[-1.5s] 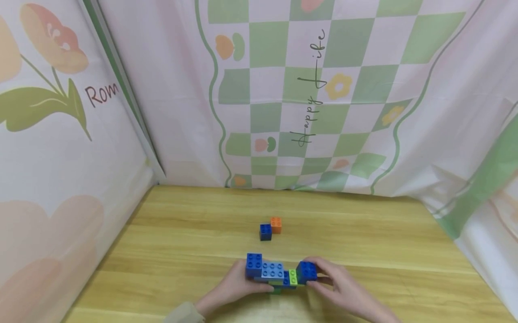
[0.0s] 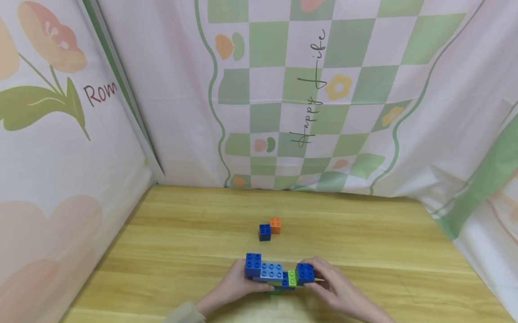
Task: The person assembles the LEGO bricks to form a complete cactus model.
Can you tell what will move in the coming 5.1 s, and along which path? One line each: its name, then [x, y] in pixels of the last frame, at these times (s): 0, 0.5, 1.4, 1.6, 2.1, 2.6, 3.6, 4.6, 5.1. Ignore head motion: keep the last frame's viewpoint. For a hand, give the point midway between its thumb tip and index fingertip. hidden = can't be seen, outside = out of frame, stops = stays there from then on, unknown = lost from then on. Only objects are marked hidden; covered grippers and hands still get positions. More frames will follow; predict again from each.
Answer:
right hand: [310, 275] [311, 276] [311, 273] [310, 274] [312, 269] [312, 239] [294, 225] [289, 224] [289, 222]

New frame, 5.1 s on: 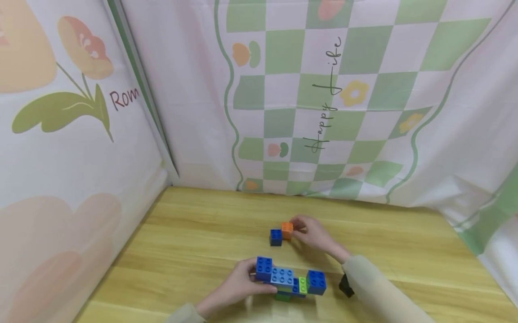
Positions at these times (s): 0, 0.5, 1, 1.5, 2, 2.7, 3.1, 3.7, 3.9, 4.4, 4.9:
orange square LEGO brick: [287, 230] [295, 232] [297, 239] [297, 248] [293, 259] [287, 269] stops
right hand: [301, 228] [308, 232] [311, 240] [310, 247] [305, 257] [299, 270] [299, 271] [300, 273] stops

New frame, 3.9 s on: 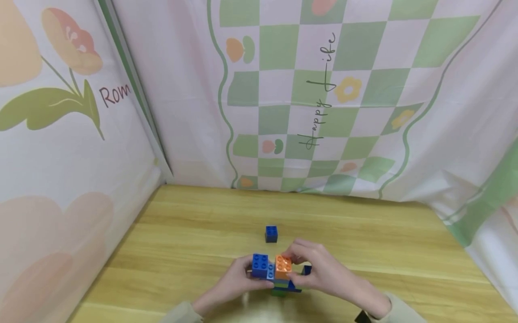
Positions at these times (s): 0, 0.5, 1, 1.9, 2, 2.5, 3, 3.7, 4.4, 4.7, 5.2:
right hand: [297, 269] [297, 272] [297, 271] [297, 270] [297, 271] [294, 267] [299, 237] [292, 228] [285, 232] stops

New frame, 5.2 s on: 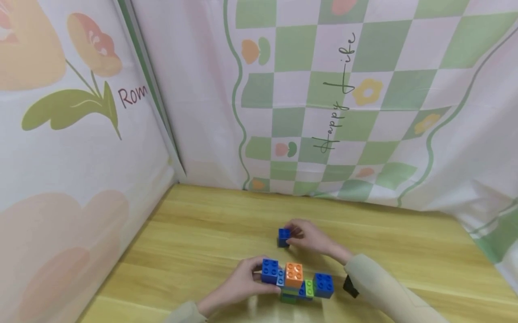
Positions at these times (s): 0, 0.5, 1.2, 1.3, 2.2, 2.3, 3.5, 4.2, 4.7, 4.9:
blue square LEGO brick: [284, 237] [288, 239] [295, 243] [296, 243] [300, 259] [301, 261] [297, 267] stops
right hand: [296, 236] [301, 237] [308, 242] [309, 242] [313, 257] [313, 259] [308, 266] [309, 269] stops

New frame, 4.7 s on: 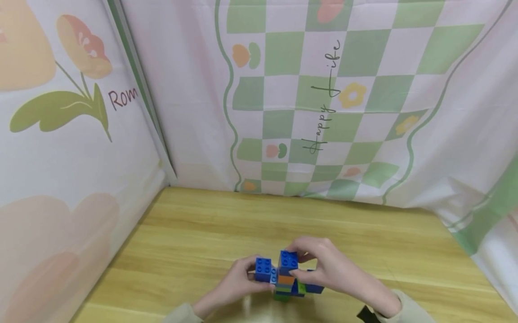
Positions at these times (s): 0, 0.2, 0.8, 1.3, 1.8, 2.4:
right hand: [298, 265] [297, 265] [297, 265] [299, 260] [320, 273] [326, 276]

